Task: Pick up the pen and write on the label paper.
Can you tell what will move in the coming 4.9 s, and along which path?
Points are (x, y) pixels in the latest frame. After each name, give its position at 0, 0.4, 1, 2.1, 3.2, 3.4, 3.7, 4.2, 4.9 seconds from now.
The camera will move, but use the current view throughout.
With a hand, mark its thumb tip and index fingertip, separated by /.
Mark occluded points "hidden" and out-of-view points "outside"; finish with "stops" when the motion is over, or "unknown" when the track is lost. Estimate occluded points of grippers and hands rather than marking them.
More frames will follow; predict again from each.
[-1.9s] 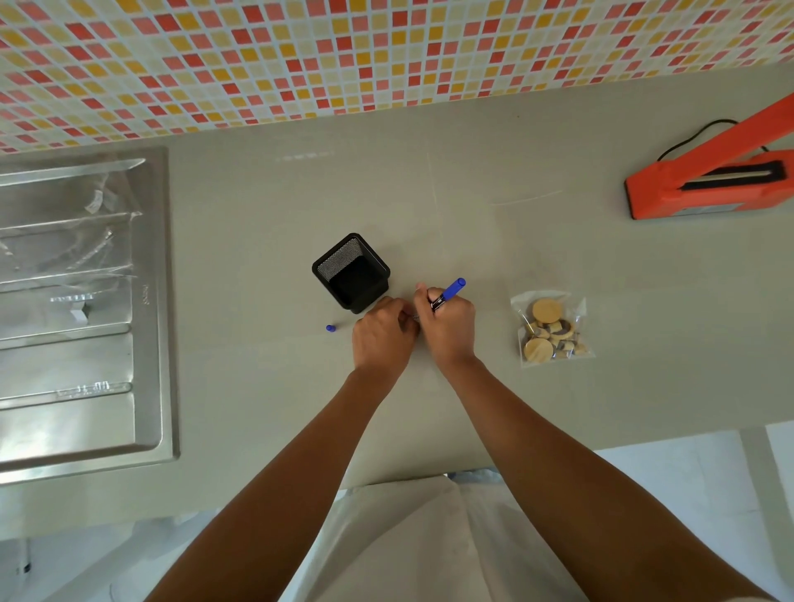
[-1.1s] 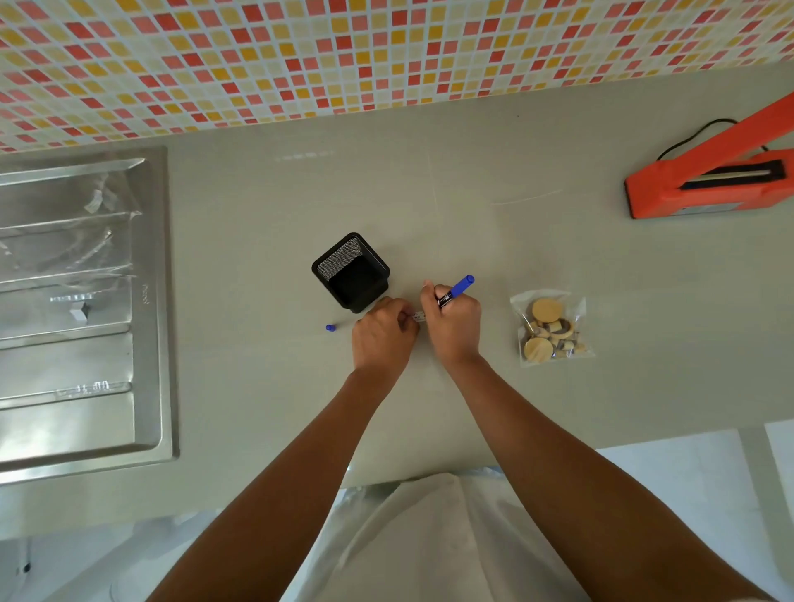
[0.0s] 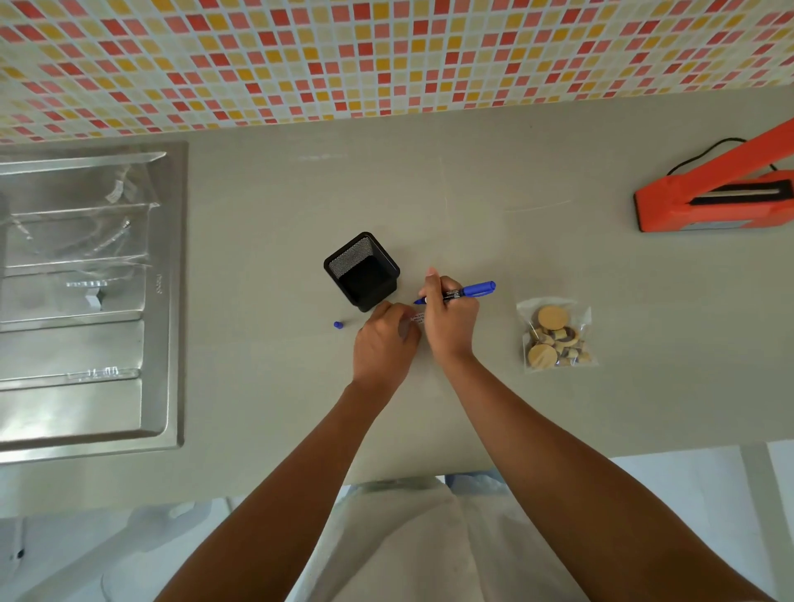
blue marker pen: (455, 294) (448, 303) (445, 307) (447, 300) (332, 261) (347, 273) (350, 275) (355, 268) (368, 251)
small blue pen cap: (337, 324) (337, 324) (384, 326) (413, 318) (312, 242) (332, 255) (340, 261) (343, 252) (365, 228)
small white sticker label: (417, 319) (413, 320) hidden hidden (412, 299) (455, 286) (456, 284) (454, 284) (465, 277)
left hand: (406, 329)/(410, 322) (341, 331)/(327, 311) (382, 336)/(386, 326) (406, 322)/(416, 328) (311, 246)/(313, 248) (332, 257)/(331, 260) (343, 265)/(339, 267) (351, 268)/(338, 256) (415, 279)/(414, 261)
right hand: (434, 275)/(422, 300) (423, 283)/(418, 312) (426, 281)/(410, 319) (428, 290)/(422, 320) (412, 301)/(417, 309) (425, 317)/(423, 304) (453, 294)/(460, 277) (466, 292)/(467, 273) (455, 287)/(462, 269)

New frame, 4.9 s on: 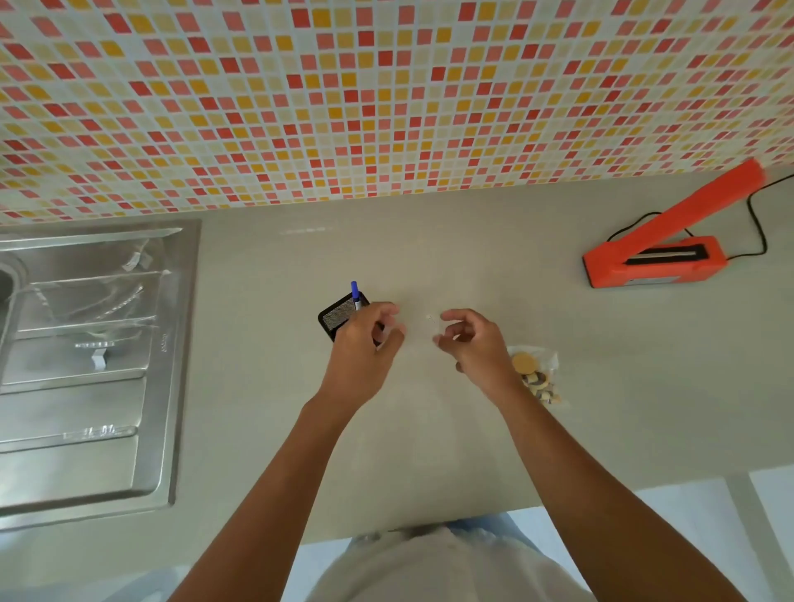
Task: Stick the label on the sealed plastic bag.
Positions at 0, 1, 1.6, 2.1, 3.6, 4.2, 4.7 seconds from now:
small white sticker label: (444, 328) (652, 267) (734, 242) (749, 233) (782, 261) (548, 294) (402, 327)
white label backing paper: hidden hidden hidden hidden hidden (507, 277) (405, 345)
left hand: (401, 329)/(399, 314) (624, 264)/(628, 256) (710, 238)/(702, 228) (732, 229)/(718, 222) (773, 266)/(775, 251) (524, 306)/(535, 305) (384, 338)/(395, 337)
right hand: (435, 337)/(441, 321) (675, 285)/(683, 255) (768, 260)/(767, 230) (780, 253)/(777, 222) (785, 270)/outside (597, 294)/(599, 274) (432, 343)/(427, 333)

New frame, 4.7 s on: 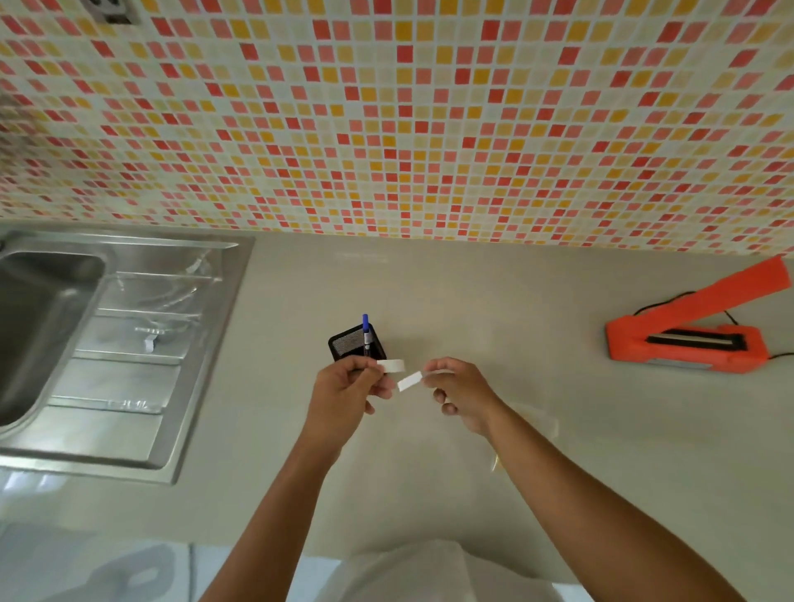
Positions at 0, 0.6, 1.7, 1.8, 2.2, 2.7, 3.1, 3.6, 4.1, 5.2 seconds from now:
small white sticker label: (391, 365) (371, 351) (522, 390) (535, 392) (562, 389) (550, 380) (529, 384) (524, 388) (521, 393) (522, 396)
white label backing paper: (409, 381) (393, 393) (509, 288) stops
left hand: (373, 372)/(383, 373) (356, 354)/(362, 355) (499, 401)/(513, 379) (513, 402)/(517, 372) (544, 390)/(546, 385) (535, 381)/(538, 379) (520, 386)/(520, 383) (515, 388)/(514, 385) (512, 394)/(512, 387) (522, 390)/(510, 380)
right hand: (426, 385)/(424, 374) (403, 383)/(404, 381) (524, 402)/(521, 404) (538, 404)/(534, 407) (567, 400)/(561, 400) (558, 385)/(557, 383) (538, 387)/(537, 387) (536, 394)/(534, 393) (527, 395)/(533, 398) (520, 396)/(532, 398)

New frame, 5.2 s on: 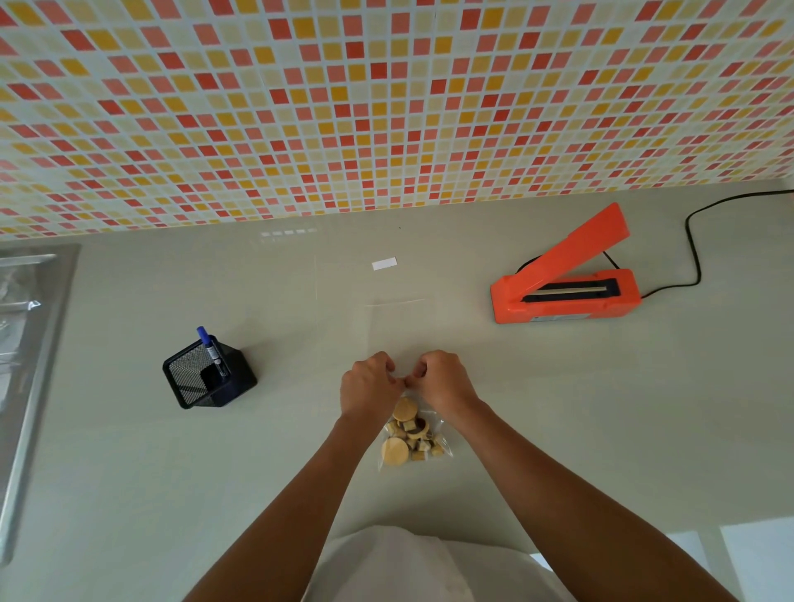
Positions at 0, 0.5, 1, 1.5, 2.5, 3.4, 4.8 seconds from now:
small white sticker label: (404, 381) (405, 381) (403, 380) (403, 381) (405, 381) (387, 295) (384, 291)
clear plastic bag of wooden pieces: (407, 410) (407, 410) (407, 410) (407, 410) (407, 410) (389, 321) (385, 317)
left hand: (403, 376)/(392, 366) (394, 379)/(377, 376) (395, 381)/(378, 376) (394, 381)/(378, 377) (381, 387)/(365, 394) (364, 334)/(360, 325) (483, 305)/(492, 312)
right hand: (403, 381)/(415, 382) (423, 383)/(427, 374) (416, 377)/(428, 373) (413, 381)/(427, 375) (440, 388)/(448, 393) (415, 326)/(418, 325) (602, 348)/(599, 342)

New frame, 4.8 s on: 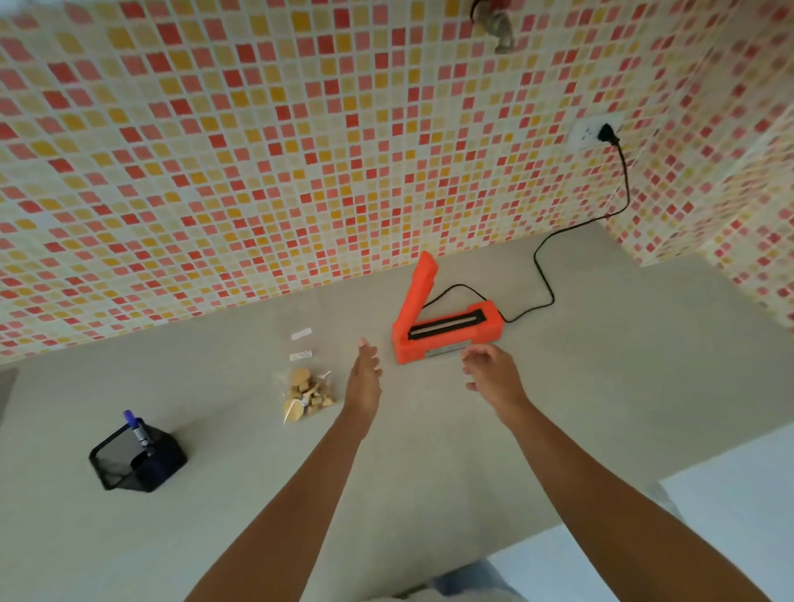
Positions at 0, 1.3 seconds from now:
orange heat sealer: (445, 330) (440, 295)
left hand: (362, 342)/(380, 349) (397, 276)/(404, 288)
right hand: (464, 358)/(463, 355) (489, 304)/(476, 300)

